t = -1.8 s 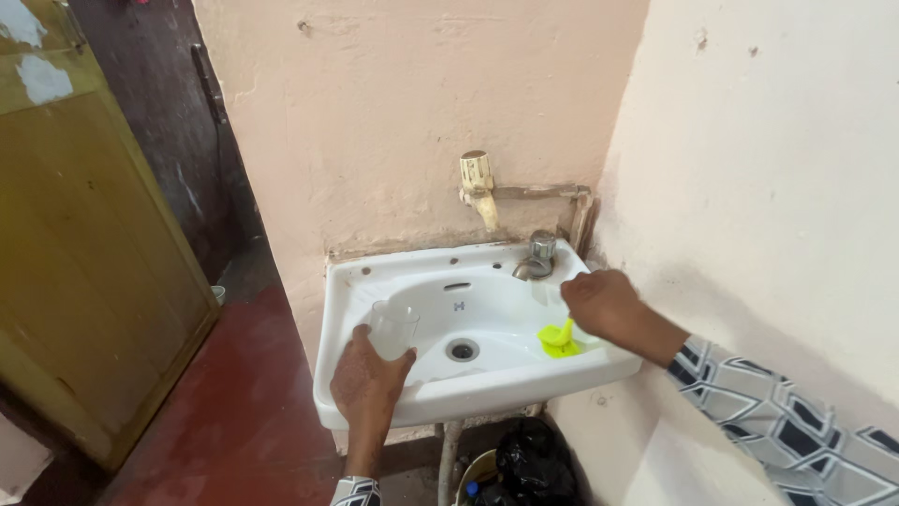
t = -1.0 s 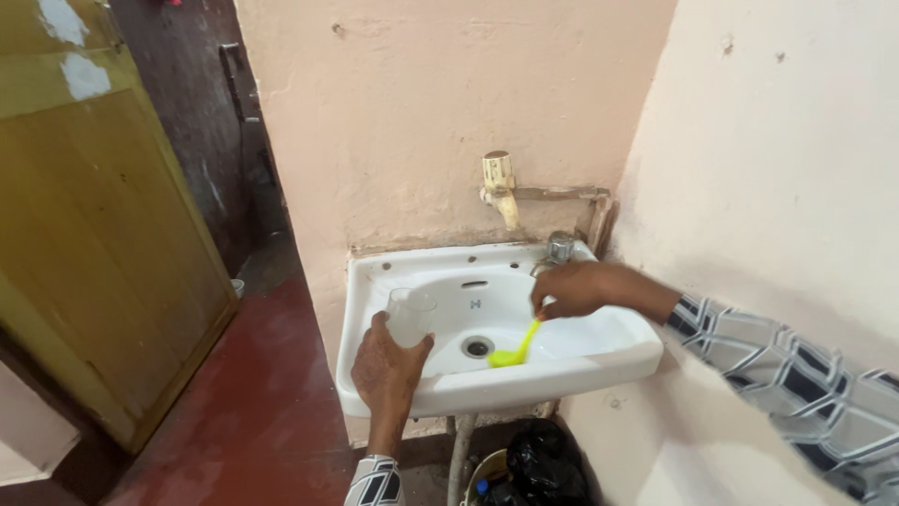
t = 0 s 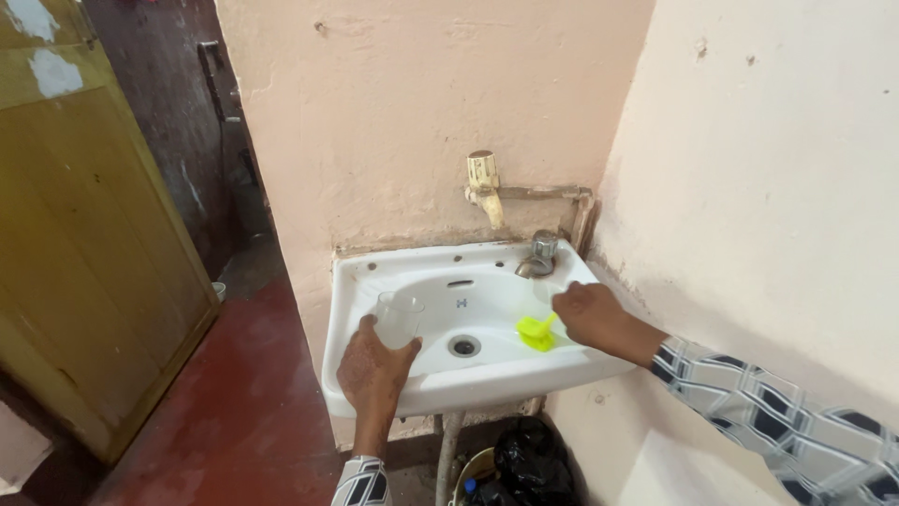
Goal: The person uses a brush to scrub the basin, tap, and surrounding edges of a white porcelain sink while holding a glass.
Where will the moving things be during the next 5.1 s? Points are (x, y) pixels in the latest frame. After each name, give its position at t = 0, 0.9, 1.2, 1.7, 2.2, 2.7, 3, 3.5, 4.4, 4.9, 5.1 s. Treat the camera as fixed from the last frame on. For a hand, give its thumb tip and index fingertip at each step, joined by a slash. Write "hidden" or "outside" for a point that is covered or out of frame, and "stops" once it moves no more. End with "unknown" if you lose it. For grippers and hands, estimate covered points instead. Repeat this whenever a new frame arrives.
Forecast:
neon yellow scrub brush: (538, 330) (579, 279) (584, 286) (581, 291) (594, 298) (598, 282) (584, 263) (571, 241) (642, 328) (626, 310) (646, 328)
right hand: (568, 313)/(565, 310) (615, 311)/(606, 297) (619, 318)/(622, 312) (602, 346)/(596, 316) (620, 338)/(616, 321) (623, 329)/(621, 306) (603, 303)/(605, 283) (583, 255)/(601, 244) (691, 385)/(687, 361) (668, 352)/(667, 328) (701, 374)/(695, 350)

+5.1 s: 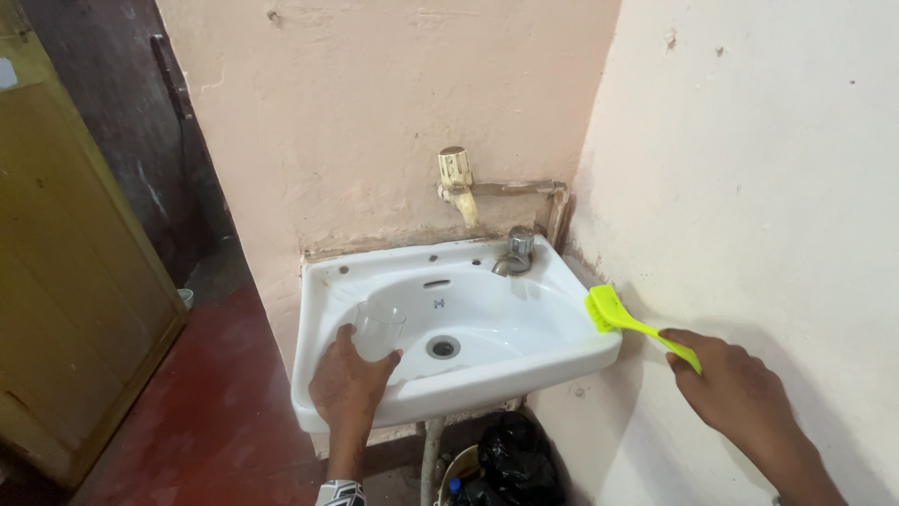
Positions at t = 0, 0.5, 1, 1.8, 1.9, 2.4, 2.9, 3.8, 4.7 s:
neon yellow scrub brush: (621, 319) (545, 340) (456, 353) (508, 327) (465, 337) (476, 332) (571, 318) (515, 327) (410, 354)
clear drinking glass: (377, 332) (376, 331) (371, 329) (364, 324) (364, 322) (362, 325) (360, 323) (350, 324) (349, 323)
left hand: (400, 357)/(348, 332) (399, 356)/(350, 331) (393, 353)/(345, 328) (390, 343)/(339, 325) (388, 342)/(338, 324) (389, 345)/(338, 325) (388, 342)/(334, 325) (379, 340)/(325, 327) (381, 340)/(326, 324)
right hand: (676, 363)/(669, 339) (603, 380)/(587, 347) (516, 356)/(481, 326) (520, 272)/(515, 282) (483, 284)/(466, 293) (506, 266)/(482, 278) (590, 255)/(575, 267) (545, 268)/(545, 270) (463, 309)/(438, 310)

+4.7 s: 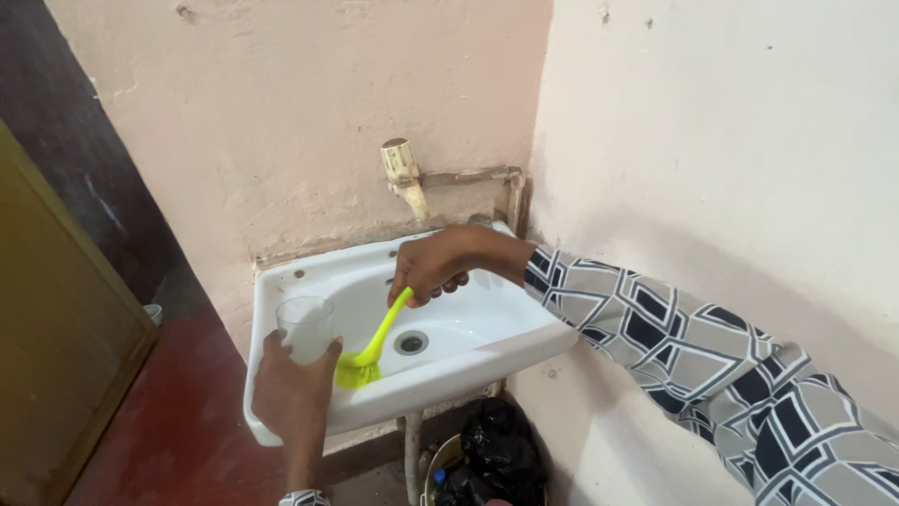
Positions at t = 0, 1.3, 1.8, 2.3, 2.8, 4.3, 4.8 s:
neon yellow scrub brush: (368, 357) (382, 367) (507, 323) (395, 365) (436, 353) (361, 358) (361, 343)
clear drinking glass: (305, 330) (308, 330) (308, 329) (311, 330) (311, 329) (311, 324) (303, 302)
left hand: (340, 344)/(280, 334) (340, 346)/(281, 335) (339, 345)/(283, 335) (341, 345)/(284, 335) (342, 344)/(283, 336) (342, 335)/(281, 326) (335, 311)/(279, 300)
right hand: (419, 306)/(395, 309) (409, 330)/(382, 333) (532, 273)/(510, 283) (445, 316)/(419, 319) (477, 314)/(450, 316) (390, 367)/(393, 350) (396, 348)/(393, 341)

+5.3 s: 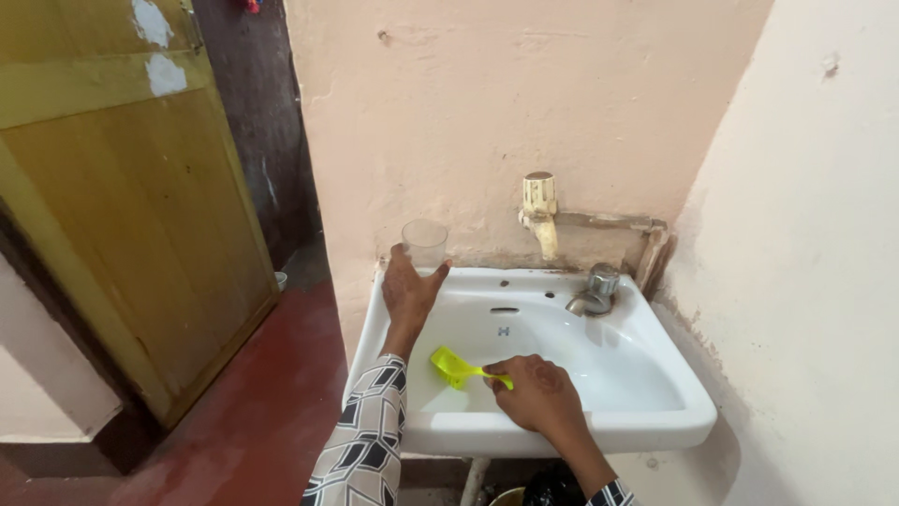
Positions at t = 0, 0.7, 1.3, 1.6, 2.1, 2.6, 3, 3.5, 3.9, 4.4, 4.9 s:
neon yellow scrub brush: (458, 368) (462, 364) (459, 369) (439, 396) (566, 400) (613, 393) (427, 388) (639, 392) (526, 360) (451, 401) (602, 384)
clear drinking glass: (424, 249) (416, 259) (419, 273) stops
left hand: (448, 265)/(403, 247) (446, 277)/(394, 258) (421, 357)/(405, 334) (399, 362)/(390, 346) (399, 362)/(392, 349) (392, 361)/(394, 351) (388, 337)/(390, 361) (402, 349)/(390, 349) (403, 359)/(395, 357) stops
right hand: (492, 382)/(492, 373) (494, 381)/(491, 373) (513, 384)/(494, 364) (510, 395)/(483, 370) (621, 381)/(586, 369) (655, 368)/(621, 360) (479, 388)/(445, 365) (689, 361)/(655, 356) (560, 360)/(548, 349) (517, 408)/(477, 389) (632, 371)/(620, 363)

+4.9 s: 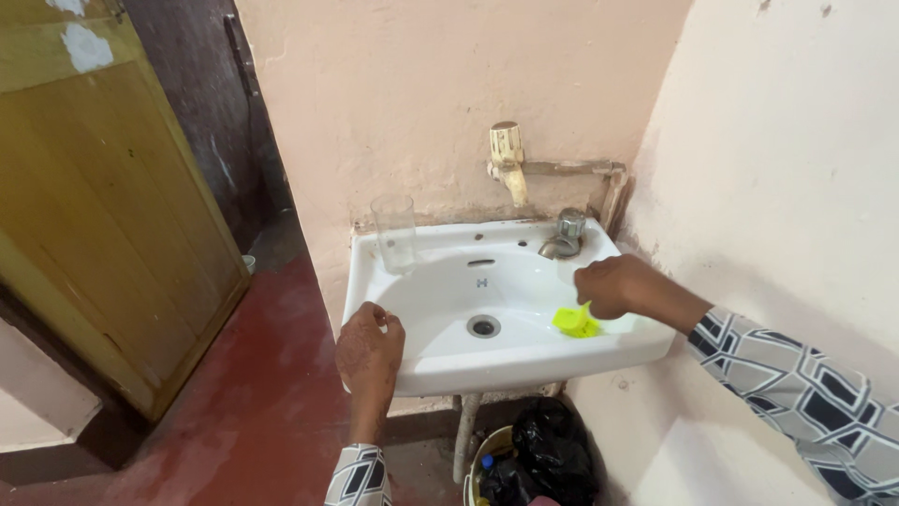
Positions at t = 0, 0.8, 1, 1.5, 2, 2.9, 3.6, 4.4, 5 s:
neon yellow scrub brush: (577, 320) (521, 331) (555, 326) (453, 348) (548, 317) (471, 325) (461, 325) (448, 324) (491, 310)
right hand: (603, 305)/(592, 299) (562, 329)/(534, 321) (595, 314)/(580, 306) (527, 344)/(483, 337) (564, 322)/(569, 311) (511, 323)/(499, 320) (496, 332)/(485, 327) (498, 326)/(488, 320) (513, 317)/(513, 310)

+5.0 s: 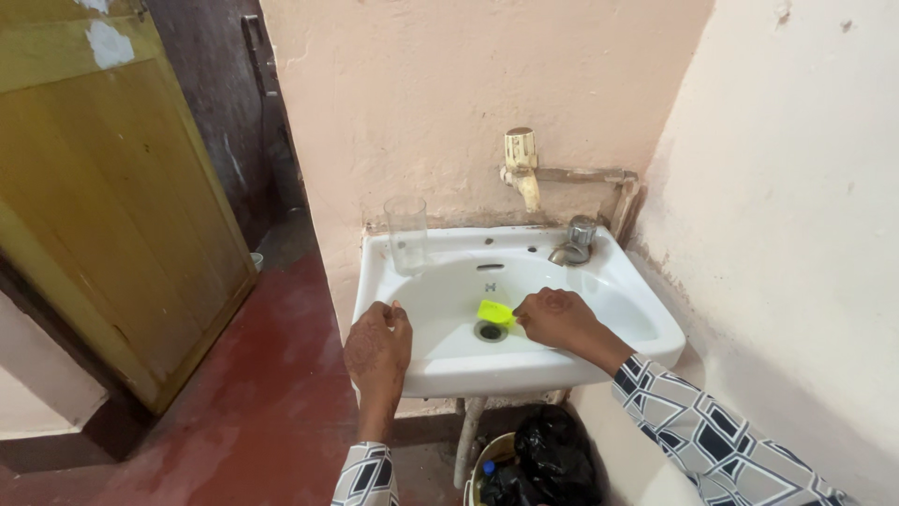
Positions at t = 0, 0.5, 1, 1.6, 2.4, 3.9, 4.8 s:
neon yellow scrub brush: (497, 313) (492, 317) (548, 337) (530, 339) (590, 329) (521, 315) (524, 314)
right hand: (520, 322)/(519, 314) (521, 327)/(518, 318) (568, 329)/(571, 321) (578, 355)/(548, 330) (602, 307)/(623, 292) (541, 313)/(549, 296) (545, 310)/(555, 294)

